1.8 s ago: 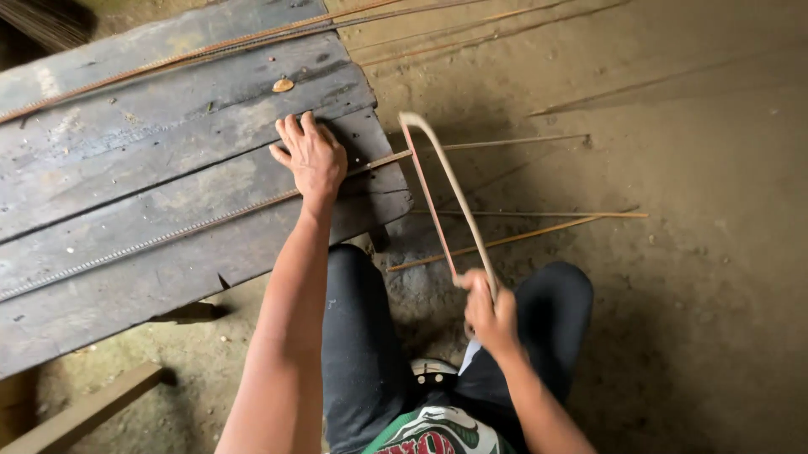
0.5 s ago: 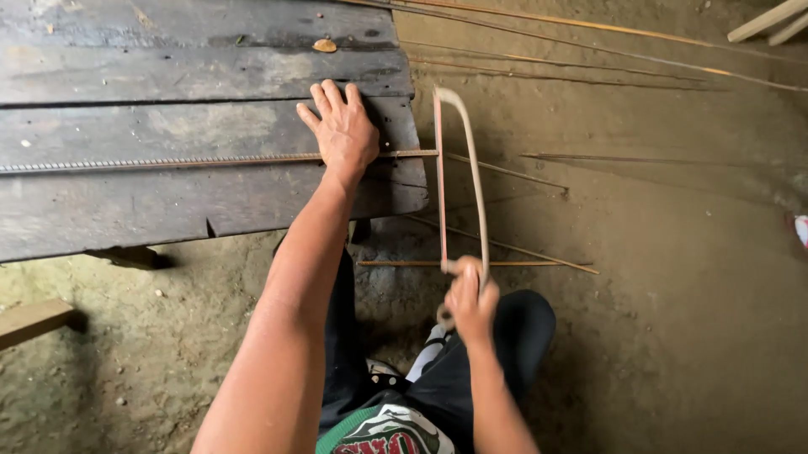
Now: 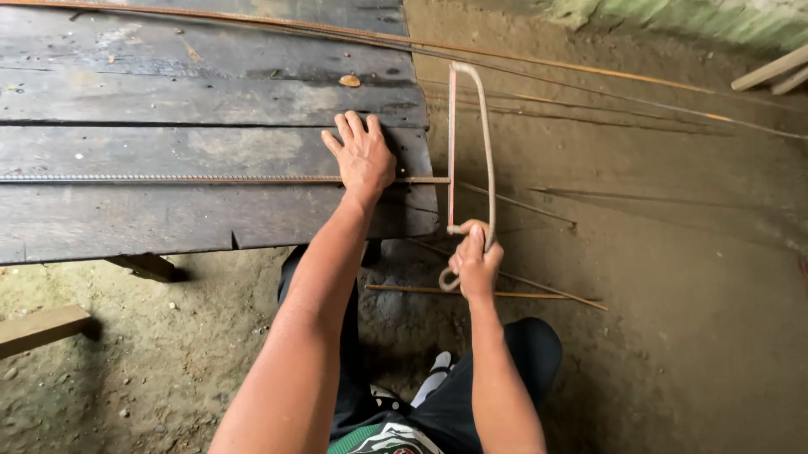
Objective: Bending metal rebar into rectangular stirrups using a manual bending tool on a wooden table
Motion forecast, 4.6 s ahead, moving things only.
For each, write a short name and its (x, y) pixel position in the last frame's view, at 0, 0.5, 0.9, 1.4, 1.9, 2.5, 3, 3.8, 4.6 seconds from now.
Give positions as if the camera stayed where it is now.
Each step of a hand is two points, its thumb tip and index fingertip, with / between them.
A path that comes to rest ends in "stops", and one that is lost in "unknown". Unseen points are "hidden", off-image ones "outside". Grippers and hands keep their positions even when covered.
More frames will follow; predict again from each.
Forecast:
hacksaw with bent rebar frame: (470, 170) (469, 191) (470, 243) (469, 186) (474, 165) (473, 175) (473, 211) (473, 171) (472, 221)
long ribbed rebar rod: (227, 179) (192, 179) (155, 172) (173, 170) (200, 180) (231, 181) (246, 181) (245, 183) (264, 180)
right hand: (477, 231)/(462, 238) (478, 244)/(461, 250) (479, 303)/(462, 311) (480, 243)/(467, 251) (476, 213)/(461, 220) (480, 218)/(463, 222) (477, 265)/(459, 273) (474, 221)/(457, 227) (479, 276)/(462, 285)

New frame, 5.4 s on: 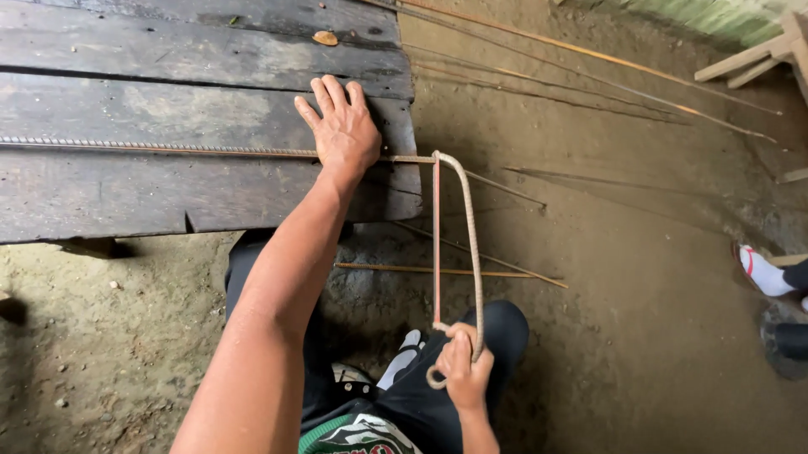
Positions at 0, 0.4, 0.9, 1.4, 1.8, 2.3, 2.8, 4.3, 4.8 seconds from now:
hacksaw with bent rebar frame: (457, 262) (464, 174) (461, 162) (456, 201) (447, 239) (448, 213) (459, 196) (449, 33) (450, 20)
long ribbed rebar rod: (215, 150) (209, 147) (205, 145) (215, 148) (209, 146) (213, 146) (214, 143) (155, 133) (188, 129)
left hand: (355, 118)/(347, 89) (356, 116)/(349, 90) (356, 116)/(350, 90) (354, 117)/(350, 89) (353, 118)/(348, 91) (352, 119)/(348, 88) (354, 118)/(347, 87) (385, 138)/(373, 136) (379, 133)/(370, 130)
right hand: (460, 327)/(446, 332) (460, 223)/(444, 233) (459, 210)/(442, 220) (457, 259)/(443, 266) (452, 306)/(439, 311) (450, 284)/(438, 287) (450, 268)/(436, 271) (463, 131)/(458, 111) (434, 146)/(419, 102)

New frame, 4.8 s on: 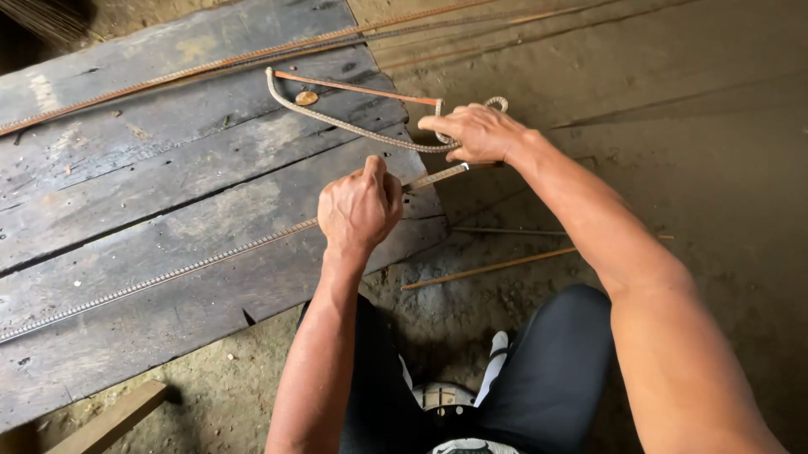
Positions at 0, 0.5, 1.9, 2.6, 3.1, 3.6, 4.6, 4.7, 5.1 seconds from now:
hacksaw with bent rebar frame: (376, 113) (365, 84) (553, 197) stops
long ribbed rebar rod: (221, 256) (234, 254) (249, 275) (241, 288) (221, 282) (226, 275) (158, 269) (178, 261) (218, 254)
short rebar piece: hidden (526, 159) (537, 163) (672, 159) (690, 154) (552, 185) (495, 196) (495, 199) (525, 184)
left hand: (386, 182)/(377, 181) (389, 178)/(379, 178) (432, 197)/(410, 210) (434, 213)/(406, 229) (429, 204)/(403, 213) (427, 177)/(398, 189) (403, 143)/(375, 153) (402, 149)/(374, 159) (503, 86)/(450, 108)
right hand: (452, 157)/(420, 123) (543, 167)/(544, 156) (555, 154)/(533, 159) (754, 145)/(741, 134) outside/(768, 142) (531, 175)/(500, 190) (455, 226)/(450, 231) (456, 231)/(447, 234) (500, 202)/(479, 204)

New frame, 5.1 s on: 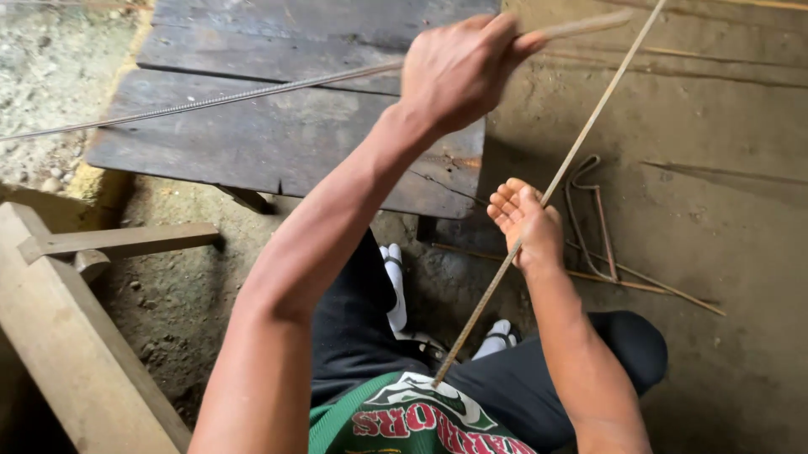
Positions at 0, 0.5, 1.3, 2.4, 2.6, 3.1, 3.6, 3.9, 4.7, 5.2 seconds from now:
long ribbed rebar rod: (290, 86) (380, 128) (452, 141) (422, 155) (418, 157) (481, 166) (510, 167) (513, 163) (482, 161) (493, 165)
short rebar piece: (555, 183) (686, 248) (802, 238) (756, 185) (737, 183) (712, 208) (688, 205) (683, 201) (670, 200) (642, 195)
left hand: (543, 50)/(500, 59) (753, 119)/(740, 121) (738, 241)/(723, 146) (699, 191)/(660, 178) (708, 199)/(649, 183) (672, 216)/(629, 199) (639, 204)/(621, 193) (628, 194)/(625, 179) (626, 201)/(624, 185) (672, 219)/(667, 207)
right hand: (526, 190)/(509, 186) (653, 222)/(645, 218) (538, 183)/(502, 200) outside outside outside outside outside (794, 211)/outside (790, 215)/(806, 221)

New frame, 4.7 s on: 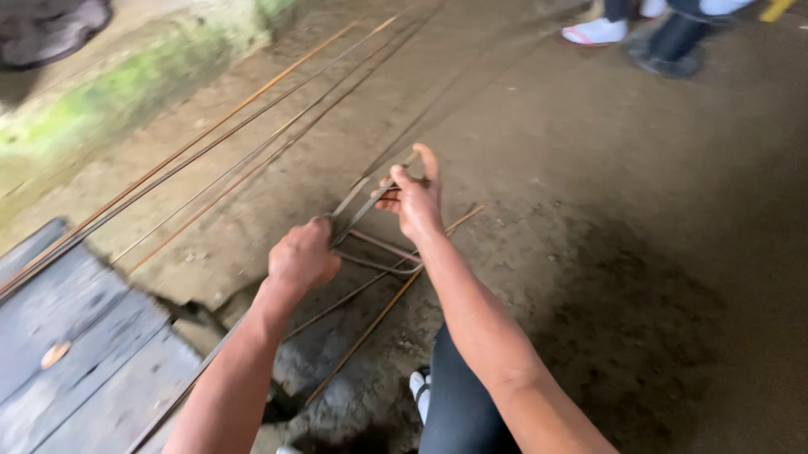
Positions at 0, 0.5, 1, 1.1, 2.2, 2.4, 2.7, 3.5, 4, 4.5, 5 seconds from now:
long ribbed rebar rod: (215, 353) (226, 346) (123, 450) (143, 428) (171, 394) (171, 390) (170, 390) (174, 388) (176, 386) (190, 367) (218, 340)
short rebar piece: (351, 224) (339, 236) (287, 275) (279, 287) (210, 358) (210, 354) (211, 355) (218, 338) (219, 337) (230, 323) (240, 321)
left hand: (332, 254)/(321, 245) (357, 240)/(350, 233) (369, 212)/(348, 209) (369, 216)/(351, 212) (337, 196)/(324, 221) (337, 201)/(322, 217) (338, 205)/(319, 218) (332, 203)/(317, 218) (333, 207)/(316, 221) (331, 207)/(314, 222) (331, 213)/(310, 225)
right hand: (397, 166)/(418, 146) (405, 164)/(414, 157) (410, 147)/(430, 126) (405, 147)/(427, 123) (359, 171)/(369, 149) (360, 171)/(370, 149) (362, 174)/(381, 148) (359, 173)/(371, 152) (358, 175)/(369, 155) (354, 176)/(366, 156) (348, 176)/(321, 181)

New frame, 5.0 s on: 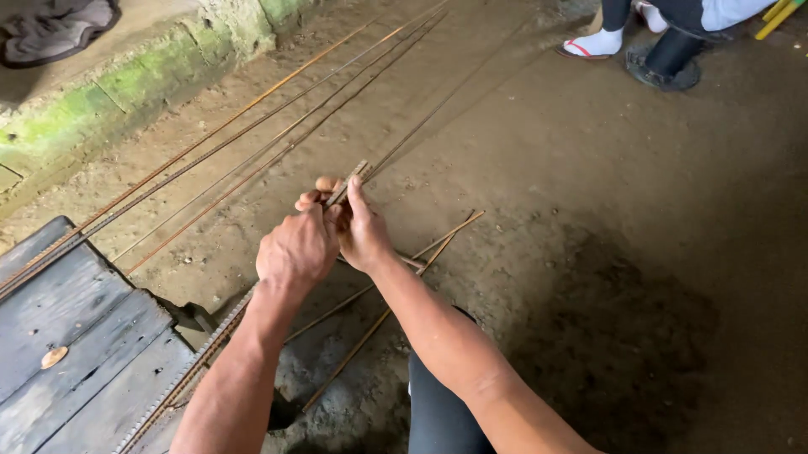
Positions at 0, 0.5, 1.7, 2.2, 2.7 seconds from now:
long ribbed rebar rod: (215, 340) (123, 434) outside outside outside
short rebar piece: (237, 322) (268, 269) (70, 403) (103, 370) (307, 247)
left hand: (331, 215)/(310, 227) (331, 190)/(320, 181) outside (112, 367)/(93, 381) (341, 208)/(331, 223)
right hand: (348, 180)/(321, 184) (352, 155)/(341, 175) unknown

